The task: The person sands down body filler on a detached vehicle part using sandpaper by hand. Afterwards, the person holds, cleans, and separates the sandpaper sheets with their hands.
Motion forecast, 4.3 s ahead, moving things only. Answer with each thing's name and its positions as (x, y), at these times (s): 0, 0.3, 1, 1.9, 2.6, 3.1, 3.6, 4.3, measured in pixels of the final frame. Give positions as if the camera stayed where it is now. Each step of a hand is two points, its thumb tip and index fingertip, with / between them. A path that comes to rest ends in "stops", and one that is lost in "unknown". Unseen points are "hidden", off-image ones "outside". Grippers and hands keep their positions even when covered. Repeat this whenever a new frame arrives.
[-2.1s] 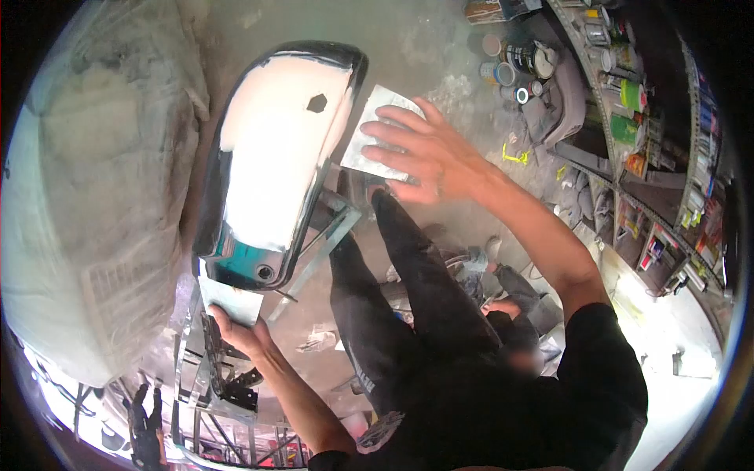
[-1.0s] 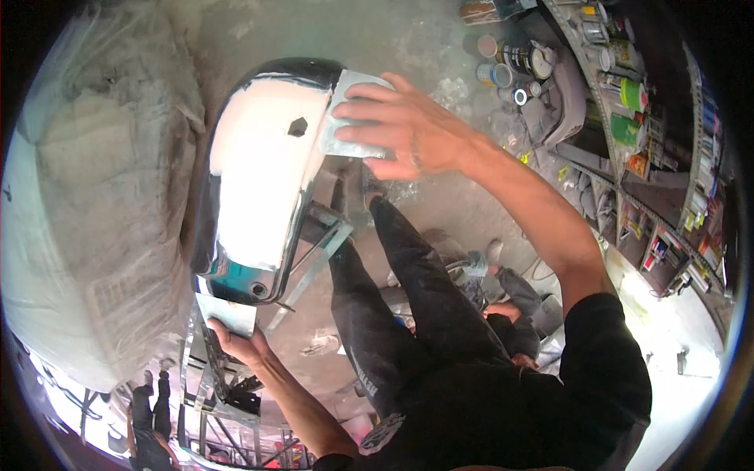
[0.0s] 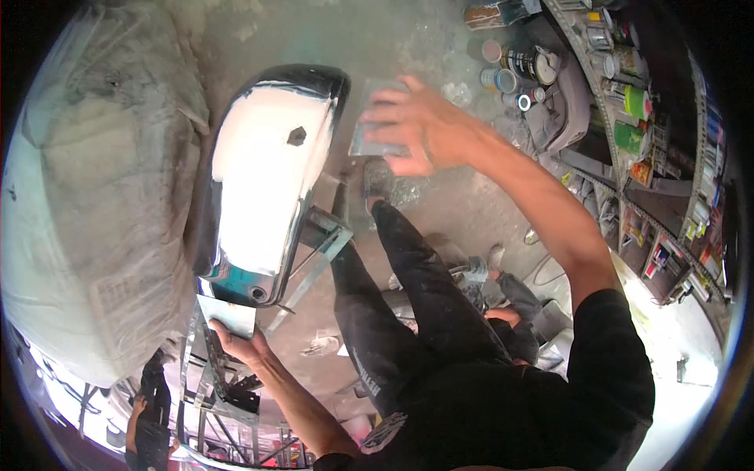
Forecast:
rectangular metal filler spreader: (381, 118) (355, 134) (374, 141) (347, 131) (347, 132) (351, 132) (362, 120) (361, 116)
right hand: (396, 152)/(372, 132) (372, 179)/(345, 153) (390, 183)/(361, 158) (364, 174)/(337, 154) (366, 175)/(338, 153) (367, 175)/(342, 151) (377, 163)/(354, 139) (378, 156)/(351, 133)

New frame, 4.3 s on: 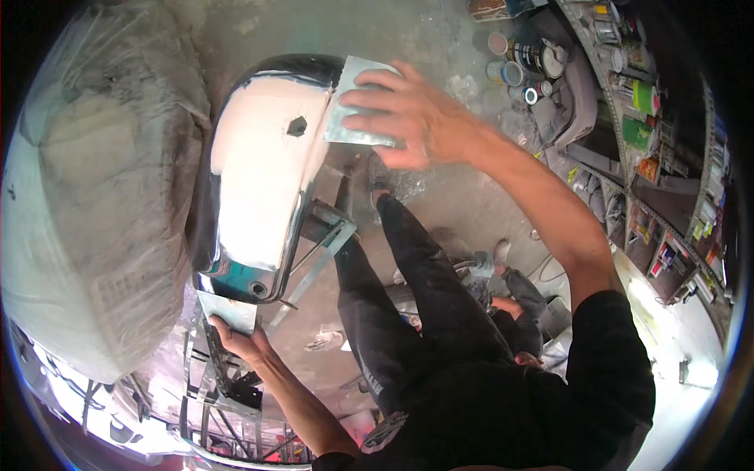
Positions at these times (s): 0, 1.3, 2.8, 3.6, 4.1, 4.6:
rectangular metal filler spreader: (364, 102) outside outside outside hidden hidden
rectangular metal filler spreader: (227, 313) outside outside outside outside outside
left hand: (209, 316)/(213, 295) outside outside outside outside outside
right hand: (383, 144)/(353, 120) outside outside outside unknown

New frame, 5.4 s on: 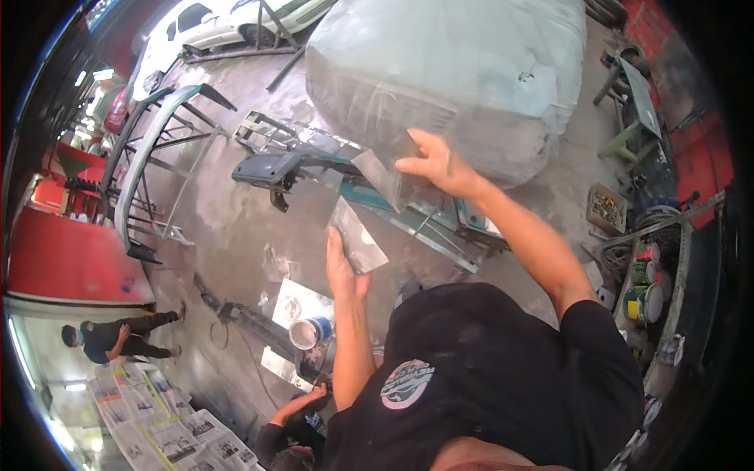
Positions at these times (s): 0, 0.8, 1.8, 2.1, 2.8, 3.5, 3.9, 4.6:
rectangular metal filler spreader: (382, 178) (448, 194) (509, 205) (498, 243) (527, 263) (538, 256) stops
rectangular metal filler spreader: (357, 237) (408, 186) (478, 191) (486, 182) (457, 188) stops
left hand: (331, 223)/(347, 210) (395, 182)/(405, 186) (483, 175)/(483, 184) (488, 162)/(489, 171) (462, 174)/(464, 181) stops
right hand: (400, 163)/(389, 149) (453, 218)/(441, 204) (500, 224)/(502, 197) (492, 255)/(495, 237) (518, 267)/(527, 259) (525, 263)/(533, 252) stops

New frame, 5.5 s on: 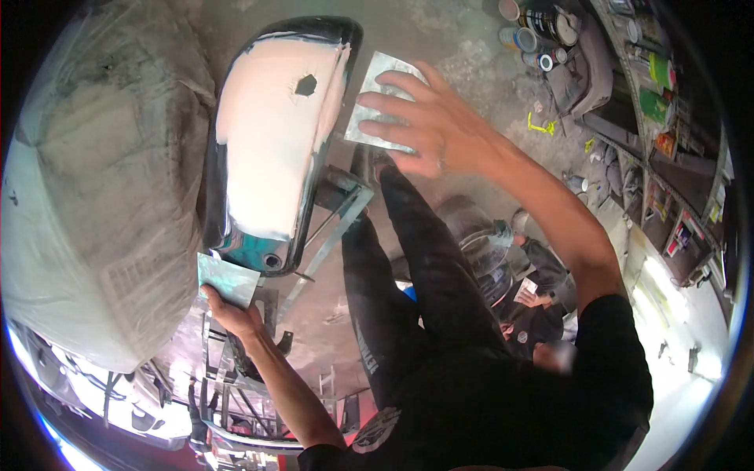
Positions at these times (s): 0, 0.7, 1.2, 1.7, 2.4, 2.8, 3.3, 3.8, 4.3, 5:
rectangular metal filler spreader: (385, 104) (357, 96) (384, 106) (378, 98) (371, 94) (381, 99) (375, 79) (386, 104) (370, 97) (355, 94)
right hand: (397, 147)/(369, 125) (371, 144)/(343, 122) (400, 154)/(369, 130) (392, 144)/(368, 125) (379, 143)/(355, 121) (391, 142)/(369, 122) (388, 122)/(362, 102) (391, 145)/(371, 130) (376, 140)/(364, 122) (363, 137)/(352, 124)

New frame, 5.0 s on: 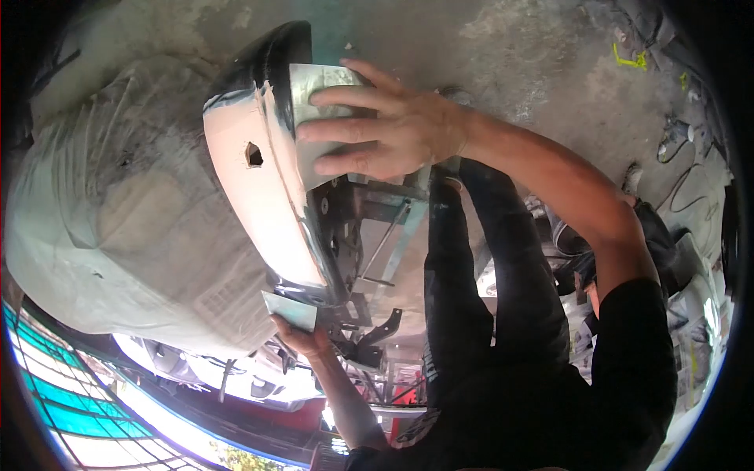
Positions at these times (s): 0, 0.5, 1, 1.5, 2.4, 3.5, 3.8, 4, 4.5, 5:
rectangular metal filler spreader: (329, 124) (345, 122) (329, 121) (352, 123) (338, 152) (365, 118) (431, 200) (369, 355) outside (135, 426)
rectangular metal filler spreader: (290, 311) (290, 311) (291, 311) (291, 310) (292, 310) (294, 308) (293, 310) (276, 348) outside (286, 420)
left hand: (272, 312)/(279, 292) (271, 313)/(278, 291) (269, 314)/(277, 292) (270, 314)/(277, 291) (271, 314)/(278, 292) (271, 315)/(278, 291) (268, 320)/(275, 297) (256, 361)/(260, 334) outside/(251, 459) (265, 420)/(261, 400)
right hand: (366, 167)/(330, 173) (379, 162)/(339, 167) (365, 170)/(325, 173) (381, 170)/(345, 176) (357, 203)/(335, 199) (399, 156)/(356, 149) (488, 200)/(438, 175) (407, 379)/(370, 346) outside (100, 442)/(54, 364)

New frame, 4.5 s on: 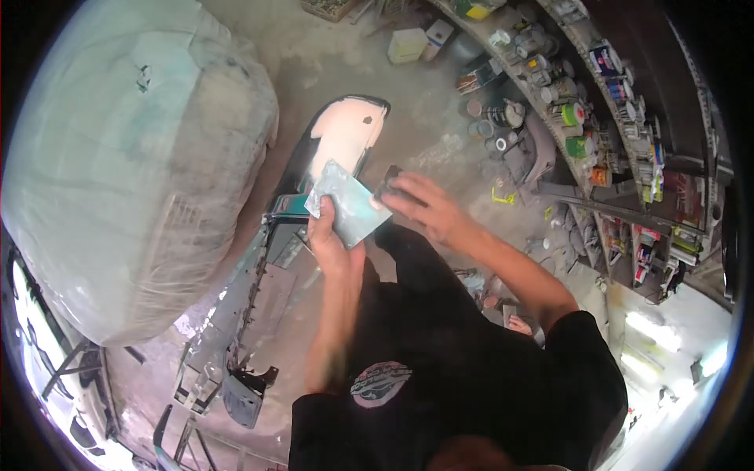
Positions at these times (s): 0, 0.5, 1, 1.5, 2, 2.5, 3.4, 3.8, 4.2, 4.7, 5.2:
rectangular metal filler spreader: (388, 187) (414, 96) (396, 96) (385, 91) (370, 80) (371, 88) (378, 99) (352, 87) (350, 95) (368, 96) (352, 101)
rectangular metal filler spreader: (348, 205) (323, 211) (383, 203) (398, 213) (389, 214) (410, 198) (417, 221) (414, 221) (393, 223) stops
left hand: (323, 194)/(329, 180) (302, 207)/(305, 196) (365, 206)/(362, 201) (381, 218)/(378, 213) (375, 219)/(373, 215) (395, 199)/(395, 199) (404, 224)/(404, 221) (400, 226)/(400, 222) (381, 230)/(380, 225) stops
right hand: (413, 214)/(384, 196) (416, 85)/(412, 78) (395, 91)/(390, 86) (398, 86)/(386, 82) (382, 76)/(367, 76) (388, 81)/(373, 81) (398, 92)/(378, 93) (369, 82)/(350, 84) (368, 87)/(348, 91) (387, 91)/(366, 92) (371, 98)/(349, 99)

